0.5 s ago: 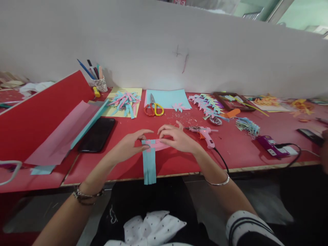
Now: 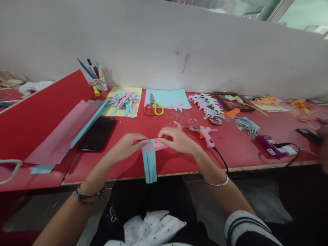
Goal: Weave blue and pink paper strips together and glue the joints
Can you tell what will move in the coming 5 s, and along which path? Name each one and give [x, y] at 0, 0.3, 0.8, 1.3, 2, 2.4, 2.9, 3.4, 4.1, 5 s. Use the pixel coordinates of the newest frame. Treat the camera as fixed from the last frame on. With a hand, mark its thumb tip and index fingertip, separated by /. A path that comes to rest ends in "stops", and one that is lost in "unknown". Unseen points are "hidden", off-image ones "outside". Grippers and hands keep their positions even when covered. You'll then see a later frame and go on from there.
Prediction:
woven blue and pink paper strips: [152, 150] [153, 149] [154, 115] [155, 145] stops
pink hot glue gun: [204, 132] [204, 132] [204, 132] [204, 132] [204, 132] [204, 132] [203, 132] [194, 137] [178, 145] [188, 145]
left hand: [150, 141]/[148, 146] [149, 140]/[143, 148] [148, 112]/[149, 115] [150, 162]/[152, 153] [157, 155]/[153, 152] [158, 153]/[153, 152] [150, 146]/[145, 152] [145, 146]/[147, 148] stops
right hand: [158, 139]/[161, 144] [158, 142]/[158, 142] [166, 113]/[162, 119] [168, 151]/[166, 152] [169, 153]/[167, 151] [171, 145]/[169, 150] [205, 139]/[210, 136] [194, 147]/[197, 140] [177, 155]/[181, 146] [191, 154]/[192, 146]

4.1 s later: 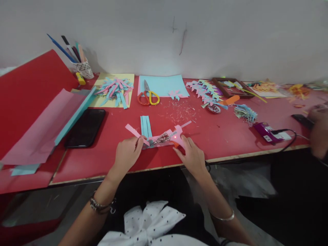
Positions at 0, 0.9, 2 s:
pink hot glue gun: [175, 136] [186, 135] [197, 133]
right hand: [175, 146]/[179, 137] [190, 145]/[190, 136] [196, 144]/[200, 134]

